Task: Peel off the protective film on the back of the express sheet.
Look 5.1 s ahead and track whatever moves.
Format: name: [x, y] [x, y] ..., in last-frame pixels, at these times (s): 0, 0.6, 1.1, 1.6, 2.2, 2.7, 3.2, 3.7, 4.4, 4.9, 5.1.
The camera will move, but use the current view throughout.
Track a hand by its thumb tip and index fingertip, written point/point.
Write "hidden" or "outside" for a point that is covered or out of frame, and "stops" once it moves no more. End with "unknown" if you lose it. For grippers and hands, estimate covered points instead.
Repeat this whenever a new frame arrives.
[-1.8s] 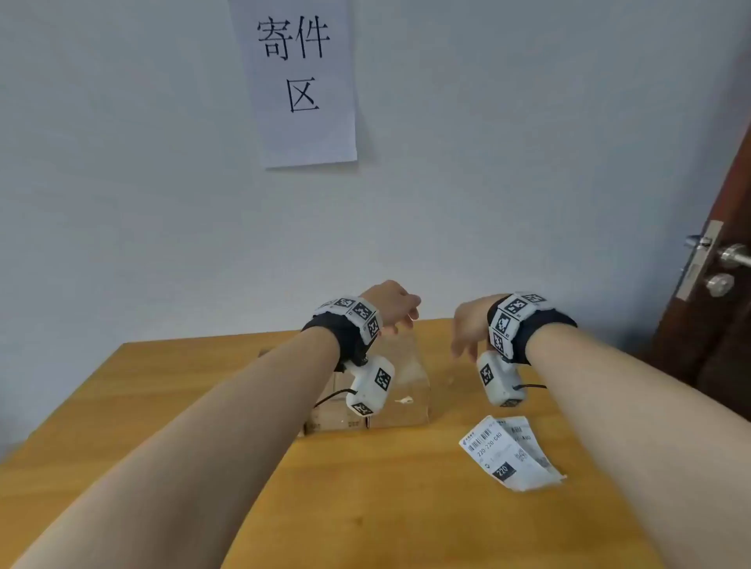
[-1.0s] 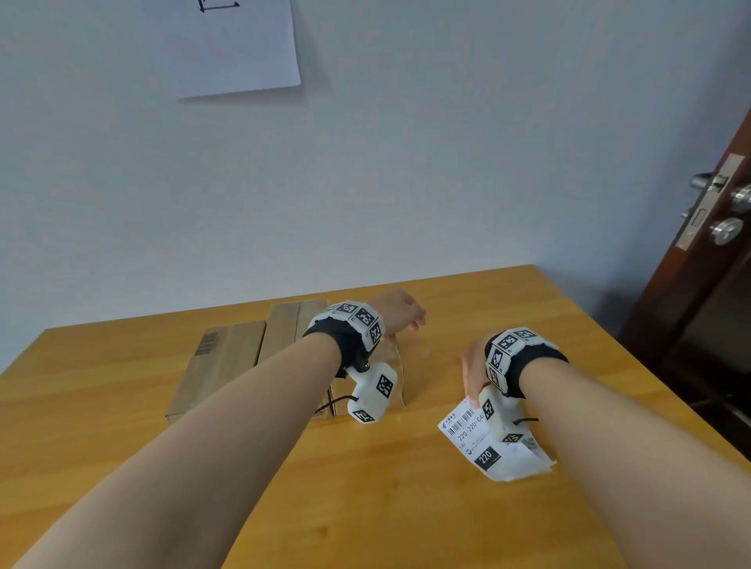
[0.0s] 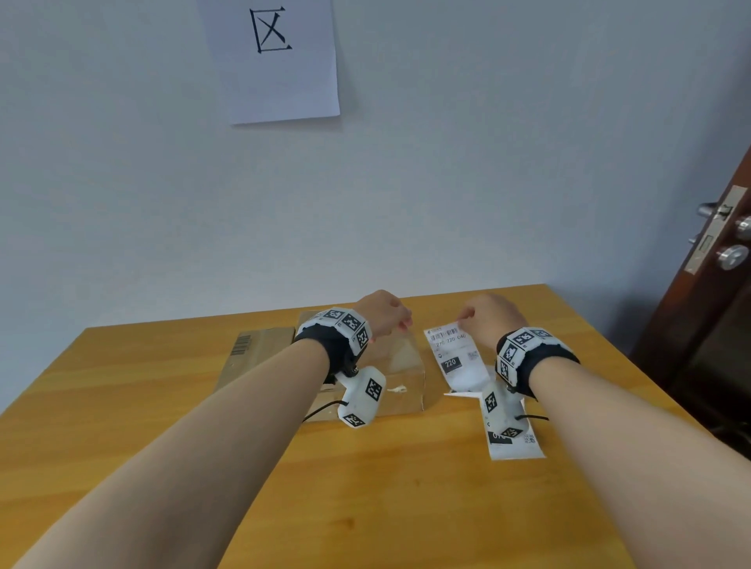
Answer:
express sheet marked 220: [455, 357] [395, 336] [351, 362] [308, 373] [313, 391] [291, 323] [253, 240] [255, 235] [253, 238] [258, 250] [254, 255]
small brown cardboard box: [399, 375] [399, 375] [399, 375] [399, 375] [315, 418] stops
cardboard box with grey tape: [317, 352] [320, 350] [280, 351] [182, 358] [154, 413] stops
cardboard box with printed barcode: [250, 355] [250, 355] [198, 367] [106, 387] [98, 384] stops
left hand: [406, 309]/[408, 323] [364, 334]/[353, 342] [297, 339]/[294, 350] [220, 357]/[220, 357] [284, 355]/[277, 372] [283, 314]/[285, 317] [248, 245]/[232, 242] [276, 212]/[290, 218] [264, 216]/[283, 223] [272, 221]/[291, 228] [284, 228]/[295, 234]
right hand: [463, 318]/[459, 323] [421, 309]/[417, 316] [372, 332]/[374, 340] [334, 340]/[338, 346] [333, 356]/[338, 362] [323, 289]/[323, 286] [305, 260]/[307, 269] [276, 231]/[290, 225] [278, 231]/[287, 224] [277, 223]/[293, 232] [285, 215]/[295, 235]

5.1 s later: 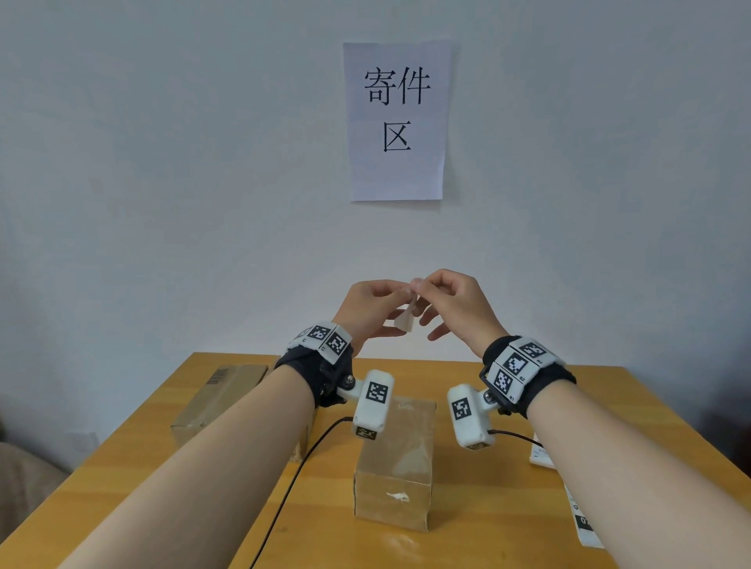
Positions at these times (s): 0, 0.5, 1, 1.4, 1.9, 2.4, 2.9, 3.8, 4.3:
express sheet marked 220: [406, 311] [401, 313] [399, 312] [403, 318] [404, 318] [402, 323] [408, 351] [413, 318] [407, 323]
left hand: [410, 290]/[416, 295] [408, 290]/[411, 295] [402, 284]/[408, 291] [403, 289]/[411, 300] [399, 303]/[412, 308] [405, 326]/[409, 329] [414, 346]/[416, 338] [410, 325]/[416, 324] [405, 312]/[407, 318]
right hand: [415, 280]/[418, 296] [420, 286]/[415, 300] [417, 287]/[410, 300] [413, 296]/[413, 307] [408, 305]/[416, 311] [415, 324]/[416, 330] [417, 338]/[421, 342] [419, 325]/[420, 322] [410, 317]/[407, 320]

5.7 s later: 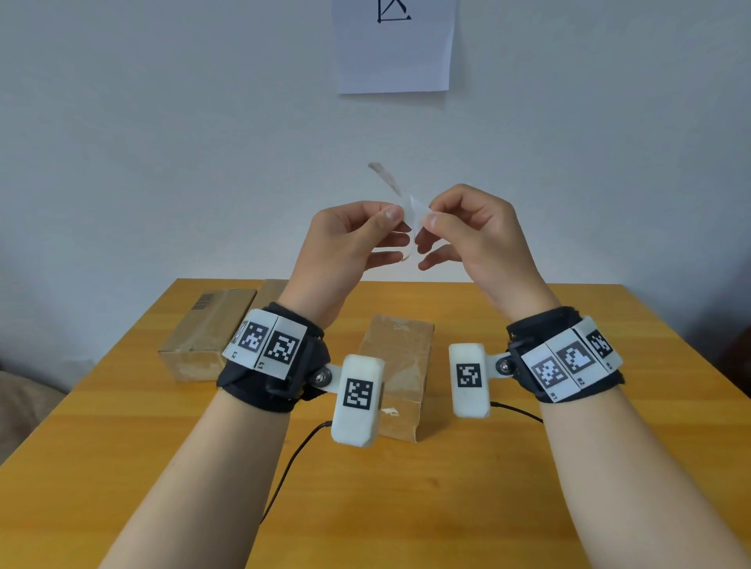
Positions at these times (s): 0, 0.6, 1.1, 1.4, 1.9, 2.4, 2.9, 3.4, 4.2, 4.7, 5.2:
express sheet marked 220: [401, 206] [392, 205] [404, 210] [402, 212] [404, 213] [400, 213] [402, 215] [405, 218] [399, 220] [390, 222] [388, 222]
translucent protective film: hidden hidden hidden [418, 216] [423, 214] [423, 215] [428, 217] [435, 221] [429, 220] [413, 224] [420, 224]
left hand: [390, 213]/[402, 224] [397, 211]/[404, 223] [394, 215]/[403, 225] [390, 217]/[401, 227] [385, 216]/[396, 227] [376, 217]/[385, 229] [374, 220]/[381, 230] [375, 226]/[382, 236] [364, 208]/[401, 239] [391, 238]/[395, 254] [387, 236]/[385, 256]
right hand: [430, 223]/[429, 229] [408, 224]/[418, 234] [408, 227]/[425, 241] [416, 225]/[427, 237] [424, 221]/[433, 232] [426, 220]/[435, 230] [434, 220]/[441, 232] [444, 222]/[453, 233] [437, 221]/[441, 236] [412, 242]/[415, 258] [424, 233]/[435, 251]

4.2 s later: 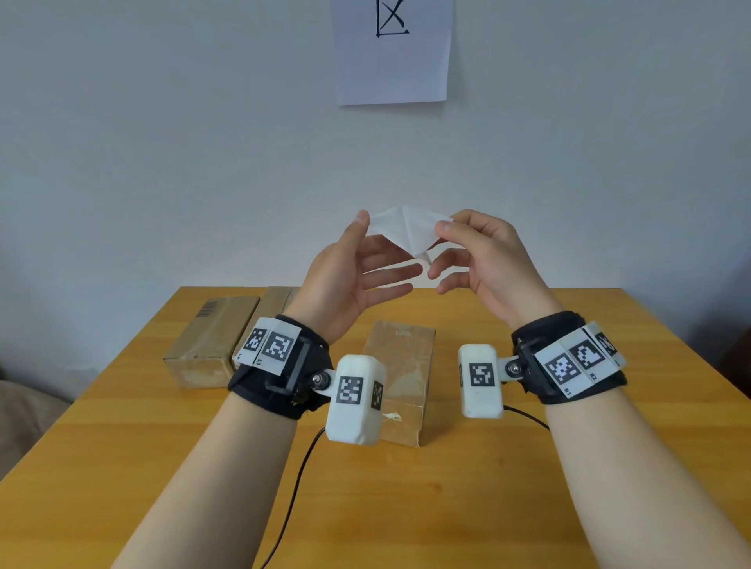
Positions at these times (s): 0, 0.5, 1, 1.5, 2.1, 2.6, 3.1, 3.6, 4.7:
translucent protective film: [428, 228] [413, 231] [420, 231] [435, 230] [447, 233] [448, 229] [461, 229] [474, 227] [491, 239]
left hand: [365, 216]/[402, 246] [392, 245]/[396, 261] [387, 243]/[386, 263] [386, 242]/[391, 258] [376, 236]/[373, 241] [365, 231]/[362, 236] [355, 230]/[350, 237] [351, 231]/[347, 239] [356, 233]/[354, 238]
right hand: [436, 228]/[441, 242] [412, 248]/[416, 264] [424, 240]/[435, 258] [445, 228]/[460, 244] [461, 225]/[466, 234] [467, 222]/[473, 229] [491, 225]/[502, 232] [505, 223]/[512, 229] [527, 240]/[530, 243]

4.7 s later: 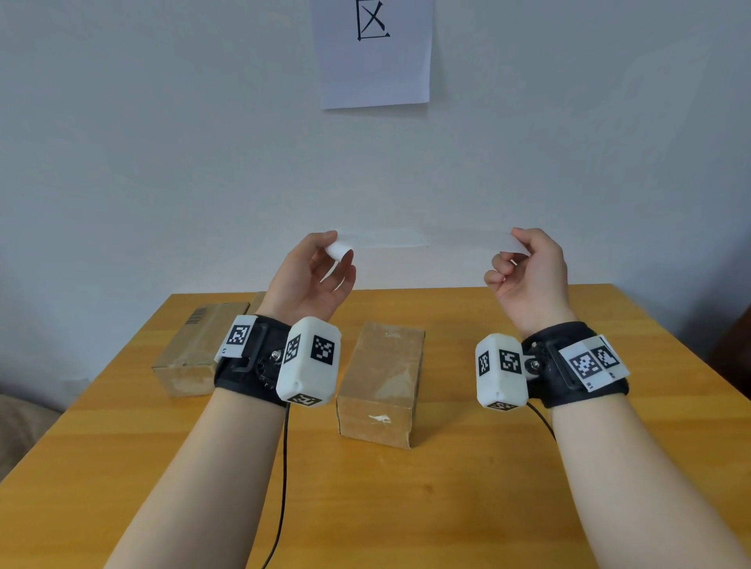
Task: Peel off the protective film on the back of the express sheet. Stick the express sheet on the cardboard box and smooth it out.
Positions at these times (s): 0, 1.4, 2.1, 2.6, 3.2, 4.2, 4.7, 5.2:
express sheet marked 220: [373, 239] [376, 254] [404, 258] [400, 332] [412, 345] stops
small brown cardboard box: [381, 384] [381, 384] [381, 384] [381, 384] [401, 390] stops
left hand: [339, 237]/[337, 242] [349, 256]/[375, 267] [347, 276]/[365, 311] [349, 340]/[354, 347] [375, 350]/[378, 358] [383, 336]/[385, 331] [384, 336]/[392, 357] [388, 329]/[392, 334]
right hand: [509, 239]/[513, 242] [382, 287]/[393, 284] [423, 259]/[425, 261] [406, 319]/[407, 315] [419, 333]/[418, 337] [418, 334]/[419, 336] [418, 330]/[418, 330] [417, 328]/[417, 330]

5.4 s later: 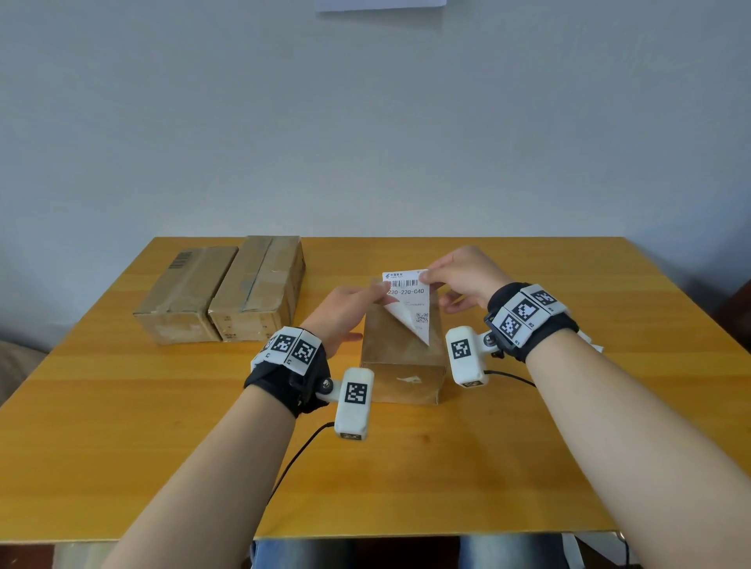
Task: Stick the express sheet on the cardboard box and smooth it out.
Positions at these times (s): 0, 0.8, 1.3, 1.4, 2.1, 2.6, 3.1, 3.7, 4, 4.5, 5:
express sheet marked 220: [408, 302] [408, 310] [407, 313] [407, 313] [405, 311] [404, 309] [403, 311] [404, 310] [413, 315] [412, 316] [401, 313]
small brown cardboard box: [402, 344] [402, 344] [402, 344] [402, 344] [402, 344] [402, 344] [398, 341] [384, 323] [397, 326] [393, 330] [385, 324]
left hand: [385, 280]/[394, 299] [397, 333]/[391, 331] [392, 333]/[388, 333] [391, 334]/[389, 333] [389, 321]/[391, 333] [391, 331]/[391, 322] [387, 334]/[362, 312] [385, 310]/[376, 274] [393, 318]/[387, 283] [389, 319]/[383, 289] [379, 308]/[359, 291]
right hand: [424, 277]/[422, 279] [423, 284]/[424, 286] [418, 289]/[422, 290] [418, 288]/[421, 289] [415, 299]/[420, 288] [396, 310]/[425, 273] [385, 293]/[428, 278] [410, 262]/[427, 265] [412, 266]/[432, 273] [410, 272]/[431, 282] [416, 271]/[433, 287]

